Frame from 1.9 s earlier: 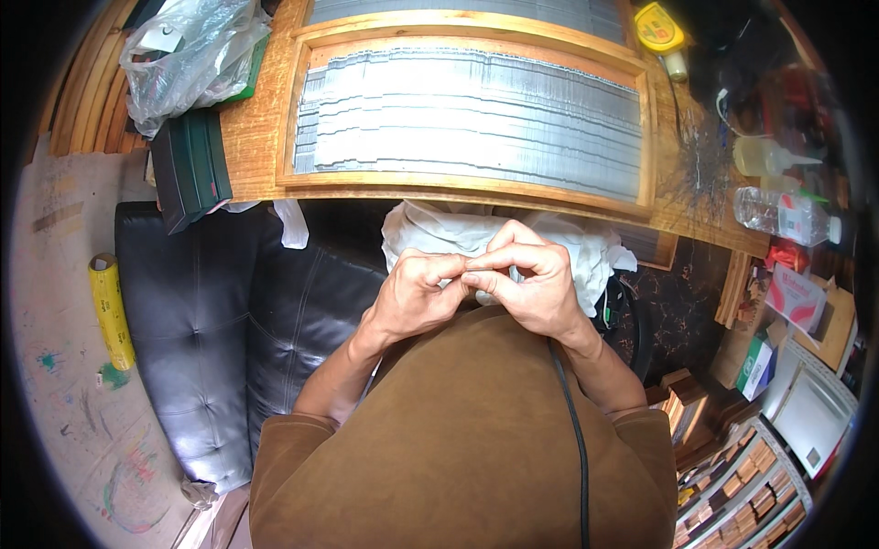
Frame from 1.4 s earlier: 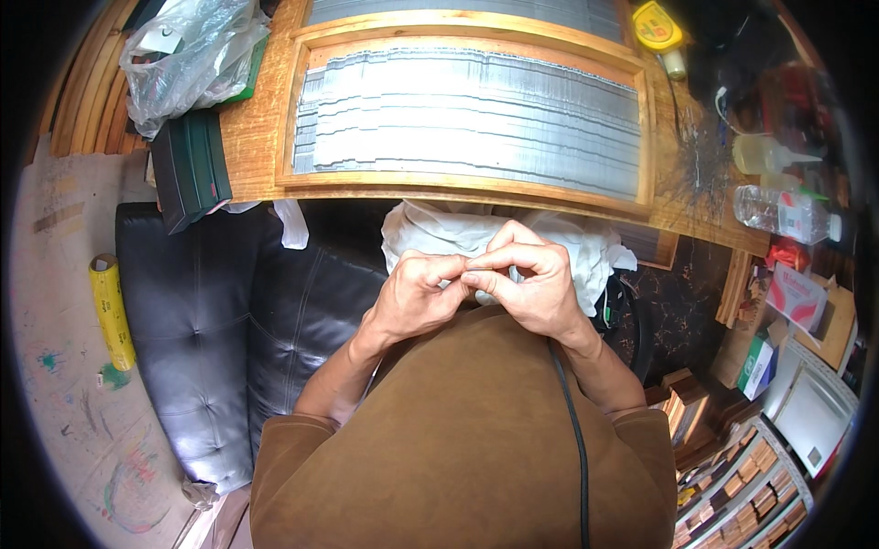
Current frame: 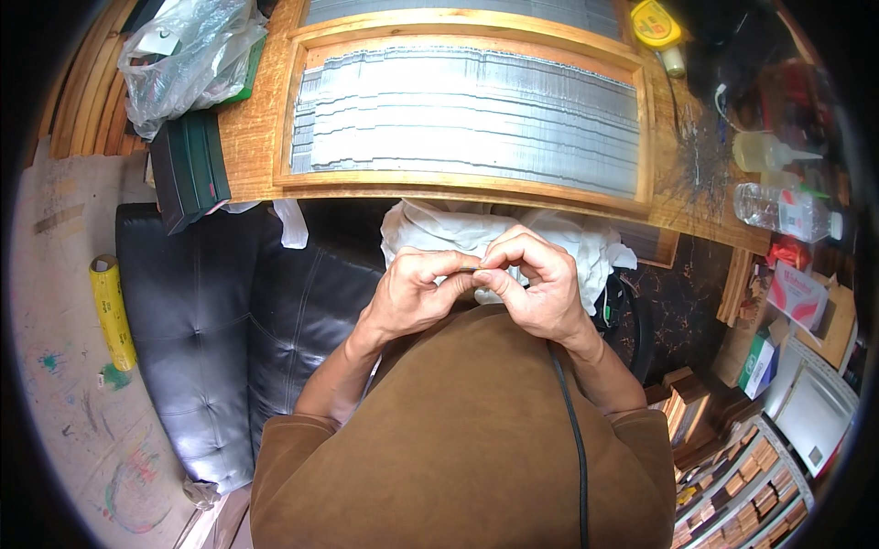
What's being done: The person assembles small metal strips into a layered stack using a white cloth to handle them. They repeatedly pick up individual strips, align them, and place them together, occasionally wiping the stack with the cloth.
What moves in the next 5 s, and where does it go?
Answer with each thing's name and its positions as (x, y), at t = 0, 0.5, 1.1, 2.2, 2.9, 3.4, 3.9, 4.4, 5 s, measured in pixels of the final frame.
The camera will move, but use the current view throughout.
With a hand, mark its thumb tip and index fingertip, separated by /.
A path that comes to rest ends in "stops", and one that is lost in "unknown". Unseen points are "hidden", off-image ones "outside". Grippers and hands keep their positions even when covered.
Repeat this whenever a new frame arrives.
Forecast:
stack of thin metal strips: (474, 272) (475, 269) (486, 262) (546, 249) (576, 253) (556, 275) (553, 273) (534, 262) (529, 283)
left hand: (479, 277)/(487, 264) (479, 275)/(488, 263) (495, 256)/(497, 250) (565, 254)/(564, 249) (574, 217)/(585, 224) (573, 261)/(572, 242) (569, 257)/(569, 250) (550, 238)/(548, 238) (544, 271)/(539, 276)
right hand: (480, 273)/(487, 266) (483, 269)/(491, 263) (728, 150)/(725, 149) (543, 298)/(542, 289) (570, 297)/(564, 293) (546, 317)/(540, 315) (539, 319)/(535, 314) (516, 318)/(517, 297) (559, 245)/(550, 247)

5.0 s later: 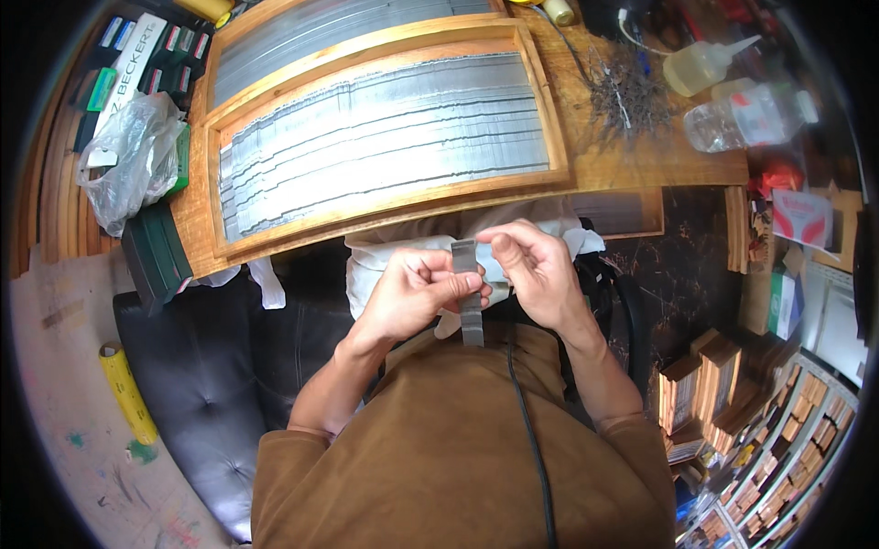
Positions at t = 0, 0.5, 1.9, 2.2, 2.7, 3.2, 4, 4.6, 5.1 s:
stack of thin metal strips: (468, 294) (455, 315) (449, 316) (448, 316) (448, 317) (449, 319) (453, 319) (457, 318) (644, 136)
left hand: (480, 277)/(480, 284) (461, 295)/(468, 300) (455, 298)/(463, 301) (454, 299)/(463, 301) (455, 300)/(465, 293) (457, 299)/(464, 298) (457, 298)/(461, 300) (457, 294)/(461, 294) (443, 280)/(449, 265)
right hand: (487, 246)/(483, 250) (438, 284)/(436, 276) (432, 286)/(432, 275) (432, 286)/(430, 274) (433, 281)/(434, 275) (438, 280)/(437, 276) (440, 279)/(438, 277) (446, 271)/(444, 272) (668, 84)/(656, 81)

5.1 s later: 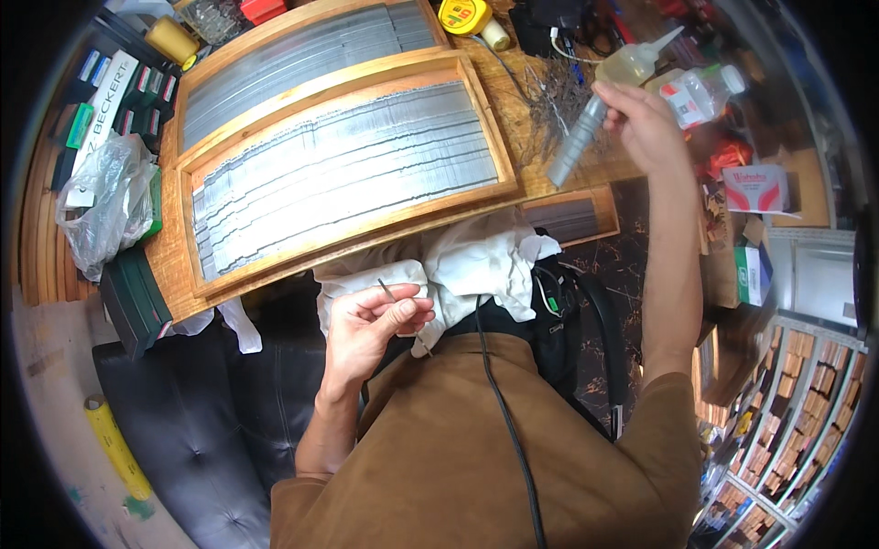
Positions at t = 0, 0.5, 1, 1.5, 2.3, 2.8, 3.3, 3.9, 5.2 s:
stack of thin metal strips: (578, 140) (436, 330) (419, 292) (414, 289) (426, 328) (424, 331) (425, 336) (425, 332) (420, 329)
left hand: (410, 300)/(414, 287) (437, 308)/(446, 308) (421, 271)/(428, 273) (418, 271)/(423, 269) (428, 309)/(435, 306) (429, 313)/(435, 312) (429, 315)/(436, 312) (428, 316)/(435, 311) (426, 313)/(422, 327)
right hand: (595, 89)/(584, 88) (417, 283)/(414, 288) (436, 357)/(439, 341) (423, 362)/(419, 350) (408, 299)/(408, 293) (410, 302)/(406, 296) (408, 301)/(408, 301) (409, 304)/(404, 296) (416, 293)/(417, 286)

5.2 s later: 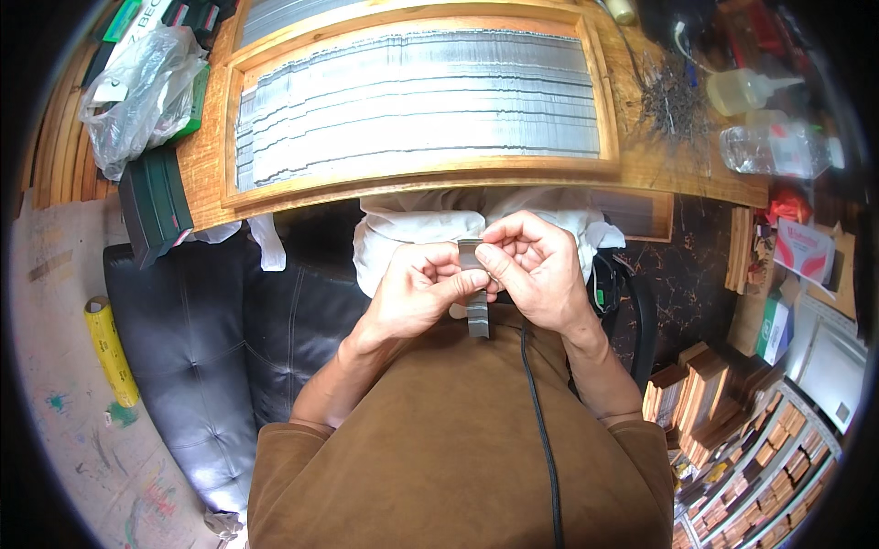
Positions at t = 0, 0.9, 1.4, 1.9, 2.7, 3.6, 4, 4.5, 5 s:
stack of thin metal strips: (475, 290) (476, 290) (476, 289) (471, 282) (480, 287) (469, 257) (466, 267) (468, 276) (470, 281)
left hand: (486, 274)/(477, 287) (487, 277)/(483, 283) (487, 273)/(489, 276) (482, 270)/(487, 263) (490, 273)/(495, 276) (480, 232)/(482, 236) (478, 248)/(478, 253) (478, 257)/(484, 258) (480, 263)/(486, 264)
right hand: (481, 250)/(483, 243) (485, 247)/(485, 239) (489, 248)/(488, 238) (736, 124)/(731, 119) (485, 258)/(476, 235) (469, 210)/(462, 217) (465, 227)/(457, 228) (463, 235)/(454, 231) (463, 243)/(458, 229)

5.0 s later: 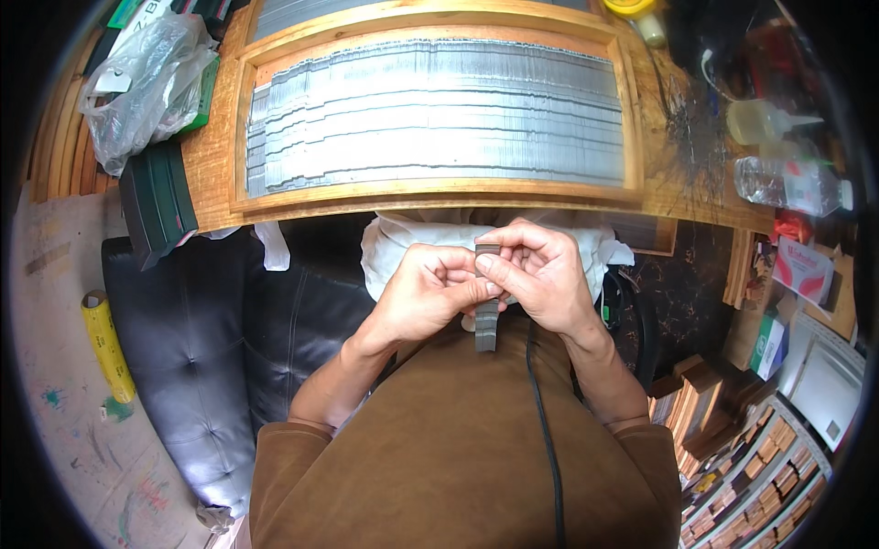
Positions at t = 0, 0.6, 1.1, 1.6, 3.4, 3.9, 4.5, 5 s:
stack of thin metal strips: (486, 299) (488, 302) (491, 301) (493, 301) (712, 188) outside outside outside
left hand: (497, 281)/(502, 282) (500, 281)/(504, 283) (501, 283)/(506, 282) (504, 283)/(510, 282) (709, 199)/(713, 185) outside (587, 61)/(588, 18) (597, 59)/(584, 15)
right hand: (482, 260)/(476, 246) (485, 257)/(480, 248) (487, 259)/(482, 254) (490, 260)/(487, 256) (720, 185)/(724, 175) outside outside outside

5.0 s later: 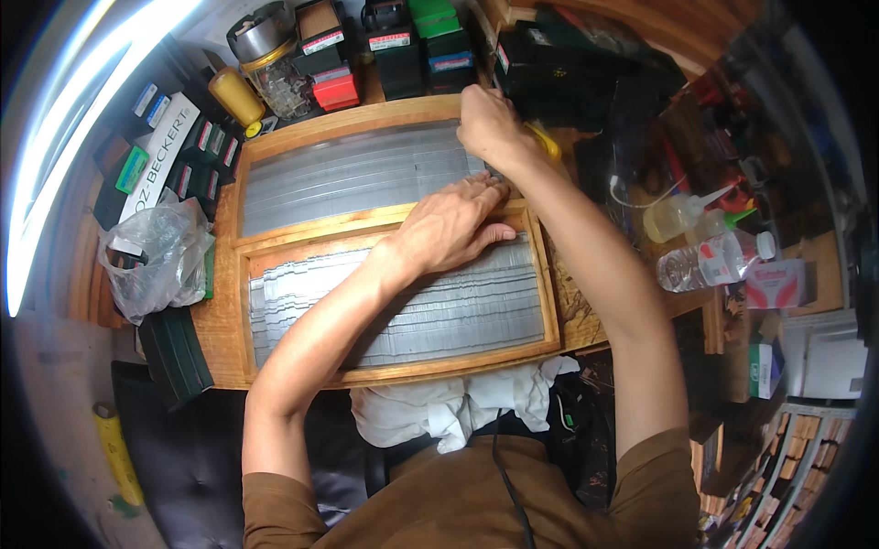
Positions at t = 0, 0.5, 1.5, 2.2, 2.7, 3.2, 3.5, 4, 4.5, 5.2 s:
stack of thin metal strips: hidden hidden hidden (259, 329) (262, 327) (249, 347) (236, 354) (232, 391) (228, 362) (234, 345)
left hand: (513, 232)/(501, 185) (512, 228)/(496, 184) (262, 333)/(252, 323) (312, 378)/(296, 359) (305, 374)/(290, 360) (255, 321)/(259, 306) (225, 334)/(226, 320) (202, 371)/(206, 358) (204, 334)/(211, 322) (228, 311)/(237, 294)
right hand: (470, 124)/(470, 114) (494, 139)/(495, 155) (422, 202)/(424, 209) (274, 268)/(276, 257) (271, 265)/(278, 255) (217, 275)/(240, 268) (276, 305)/(294, 288) (261, 295)/(284, 289) (286, 276)/(296, 279) (257, 302)/(261, 295)

